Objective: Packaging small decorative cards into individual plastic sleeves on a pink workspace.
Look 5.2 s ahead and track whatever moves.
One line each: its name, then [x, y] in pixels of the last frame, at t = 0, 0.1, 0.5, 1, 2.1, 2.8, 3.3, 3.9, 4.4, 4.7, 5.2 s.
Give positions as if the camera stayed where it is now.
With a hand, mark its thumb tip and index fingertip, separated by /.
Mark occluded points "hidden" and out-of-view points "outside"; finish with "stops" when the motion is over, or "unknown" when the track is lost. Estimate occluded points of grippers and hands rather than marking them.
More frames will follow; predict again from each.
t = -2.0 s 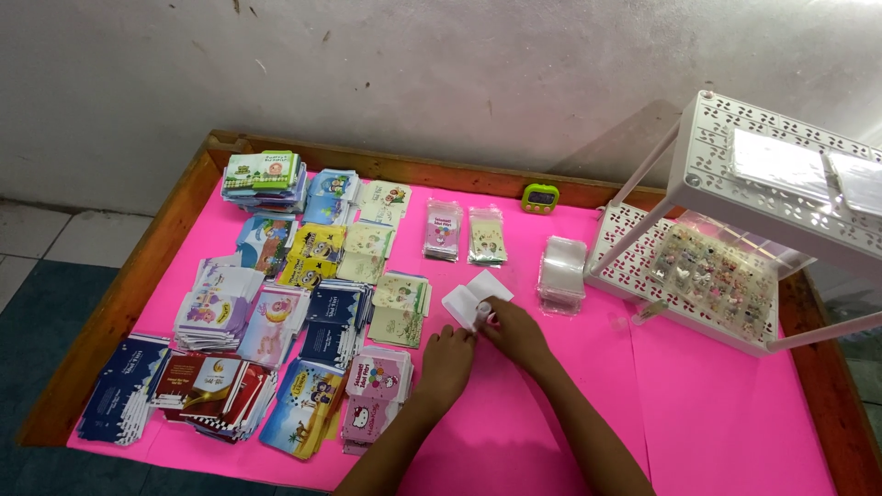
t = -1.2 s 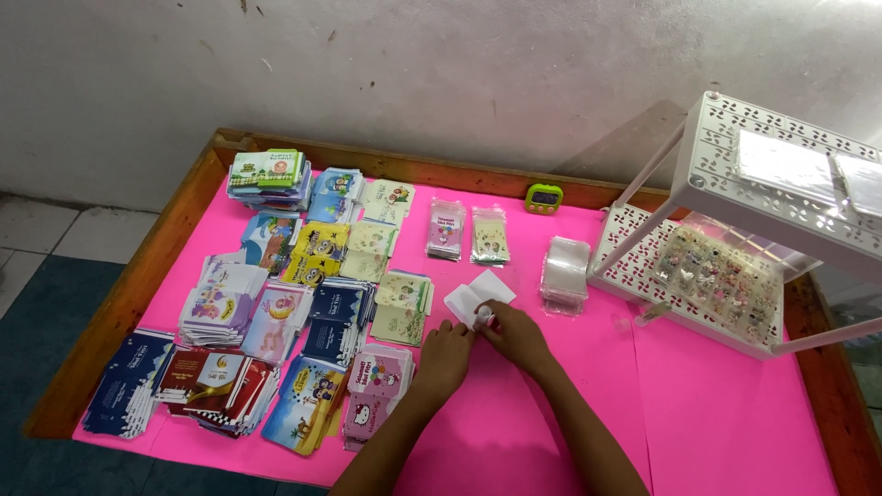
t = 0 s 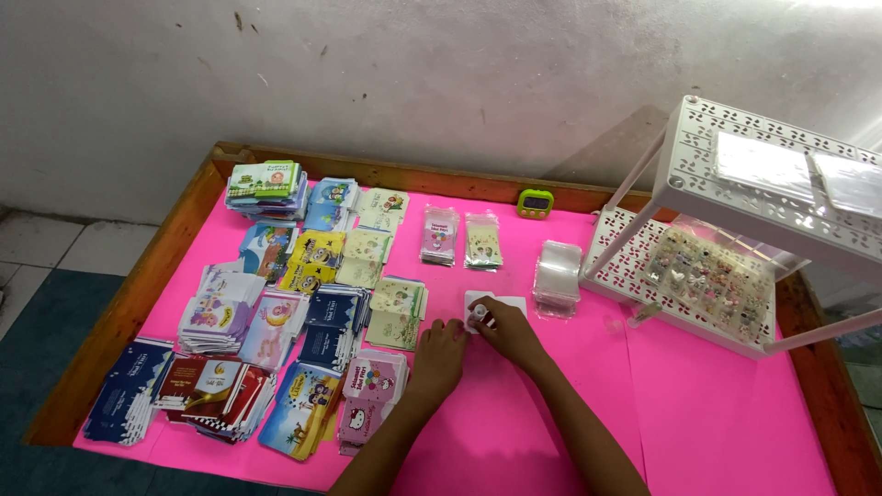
glue stick: [481, 316] [475, 308] [473, 297] [473, 285] [474, 293] [473, 295] [475, 294] [473, 283] [496, 307] [487, 323] [494, 325]
right hand: [475, 325]/[473, 310] [470, 319]/[468, 304] [465, 310]/[467, 297] [468, 298]/[468, 283] [471, 309]/[469, 296] [469, 313]/[467, 294] [469, 310]/[467, 296] [469, 299]/[472, 279] [487, 326]/[492, 311] [482, 343]/[482, 326] [491, 342]/[488, 324]

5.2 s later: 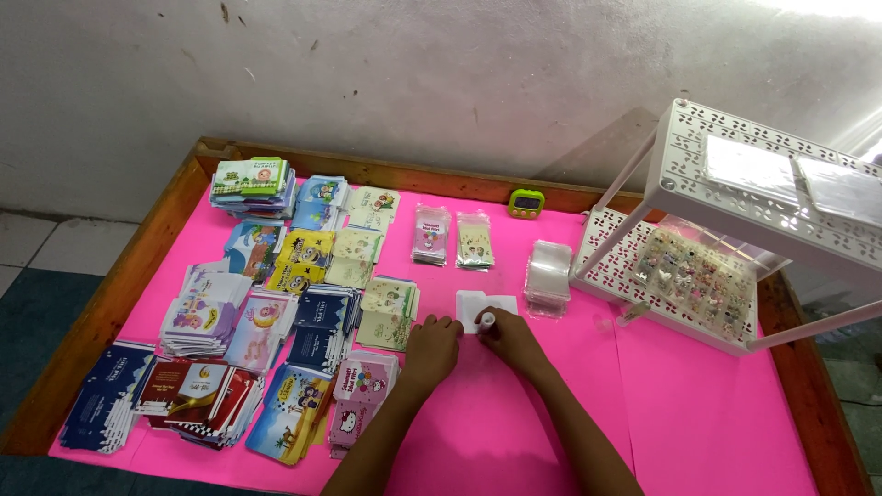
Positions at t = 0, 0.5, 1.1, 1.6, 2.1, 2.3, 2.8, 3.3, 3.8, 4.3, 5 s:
glue stick: [485, 322] [495, 320] [490, 321] [472, 323] [485, 320] [470, 323] [467, 322] [467, 322] [500, 318] [498, 307] [463, 298]
left hand: [452, 337]/[457, 334] [453, 338]/[457, 336] [453, 350]/[459, 340] [453, 345]/[460, 337] [455, 324]/[457, 317] [455, 326]/[459, 318] [453, 325]/[457, 316] [456, 321]/[457, 315] [463, 333]/[459, 318] [485, 367]/[475, 342] [488, 367]/[477, 338]
right hand: [482, 340]/[479, 322] [492, 339]/[489, 323] [488, 339]/[485, 322] [472, 335]/[466, 322] [484, 336]/[481, 321] [470, 334]/[465, 322] [467, 338]/[464, 325] [465, 338]/[463, 324] [498, 336]/[496, 321] [485, 315]/[484, 310] [458, 314]/[455, 301]

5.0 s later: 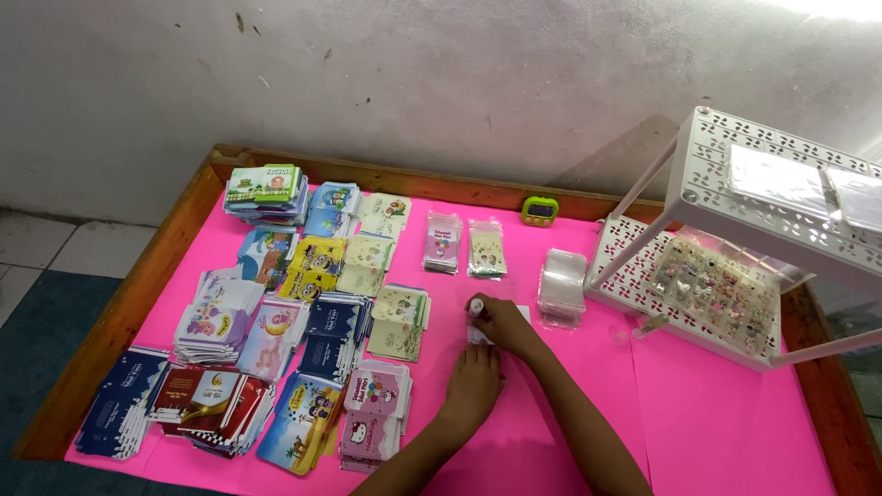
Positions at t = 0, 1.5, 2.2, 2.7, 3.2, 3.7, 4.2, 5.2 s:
glue stick: [477, 307] [477, 304] [479, 291] [477, 299] [503, 297] [573, 294] [610, 299] [565, 301]
left hand: [501, 378]/[490, 348] [505, 375]/[494, 351] [502, 371]/[494, 349] [496, 371]/[494, 349] [502, 371]/[493, 339] [494, 368]/[496, 339] [487, 374]/[516, 339] [496, 366]/[508, 332]
right hand: [472, 324]/[469, 311] [474, 320]/[470, 310] [476, 304]/[471, 290] [473, 314]/[469, 301] [493, 305]/[498, 294] [572, 296]/[579, 286] [597, 304]/[608, 289] [561, 301]/[565, 289]

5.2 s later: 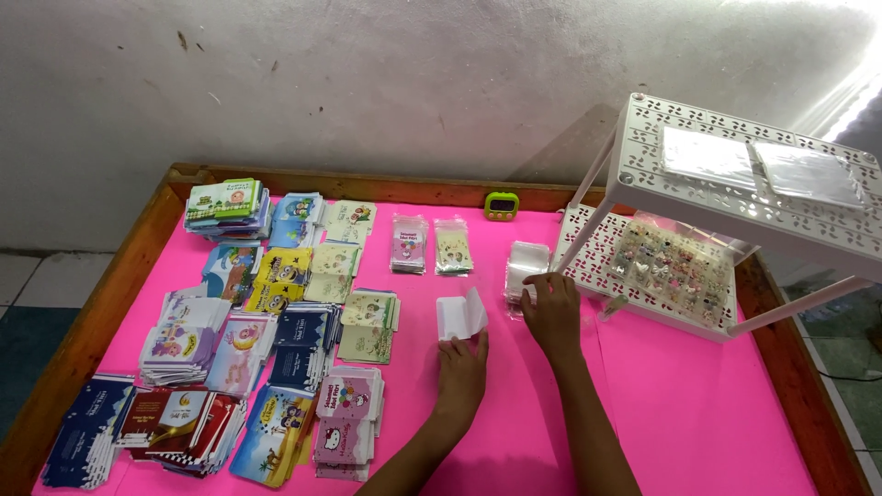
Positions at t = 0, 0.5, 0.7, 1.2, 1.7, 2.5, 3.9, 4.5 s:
glue stick: [531, 293] [549, 331] [547, 320] [572, 302] stops
left hand: [470, 364]/[480, 329] [468, 363]/[479, 329] [468, 364]/[478, 329] [468, 362]/[468, 329] [468, 360]/[465, 329] [463, 361]/[459, 339] [451, 332]/[451, 318] [454, 332]/[458, 320]
right hand: [527, 294]/[530, 281] [547, 345]/[541, 330] [547, 330]/[544, 322] [580, 308]/[578, 290] [572, 307]/[575, 291] [475, 341]/[470, 332] [477, 344]/[467, 333] [476, 337]/[467, 310]

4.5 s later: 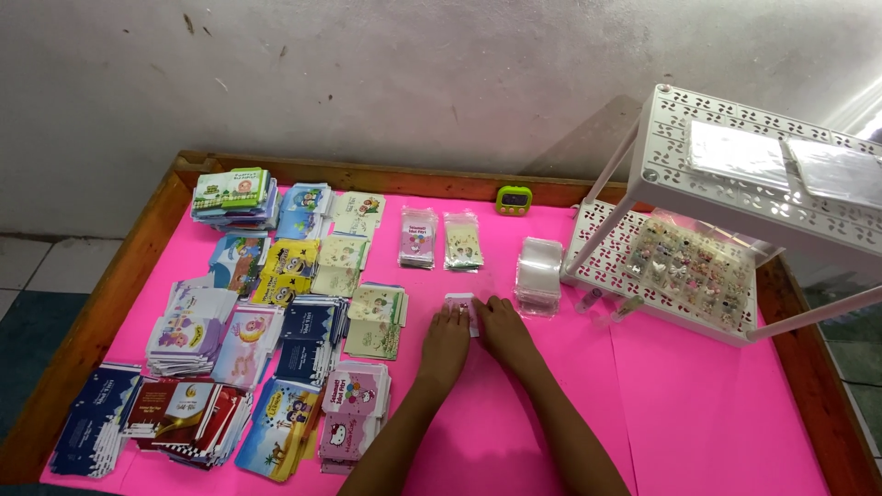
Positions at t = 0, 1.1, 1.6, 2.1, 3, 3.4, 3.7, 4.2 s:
left hand: [462, 325]/[466, 312] [449, 325]/[464, 309] [451, 331]/[455, 322] [453, 330]/[448, 331] [455, 326]/[456, 318] stops
right hand: [484, 330]/[475, 302] [491, 356]/[478, 338] [474, 342]/[464, 332] [464, 330]/[450, 307] [483, 331]/[472, 311] [483, 327]/[473, 304] [484, 338]/[477, 316] [489, 360]/[480, 335]

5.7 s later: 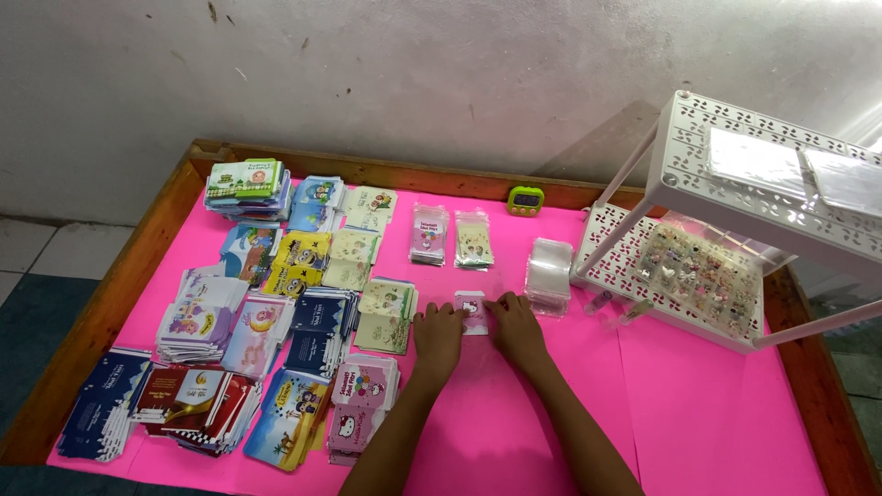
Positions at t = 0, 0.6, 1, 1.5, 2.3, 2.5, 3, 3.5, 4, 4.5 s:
left hand: [466, 322]/[467, 316] [463, 322]/[466, 314] [463, 324]/[465, 316] [461, 324]/[466, 316] [463, 324]/[466, 316] [464, 321]/[467, 316] [458, 326]/[461, 312] [477, 314]/[479, 301] [521, 288]/[525, 284] [532, 284]/[532, 282]
right hand: [499, 323]/[488, 307] [497, 355]/[489, 337] [496, 360]/[491, 336] [493, 324]/[487, 306] [493, 331]/[484, 310] [495, 342]/[485, 318] [484, 355]/[491, 333] [500, 351]/[494, 339] [508, 350]/[491, 336] [510, 348]/[491, 332]

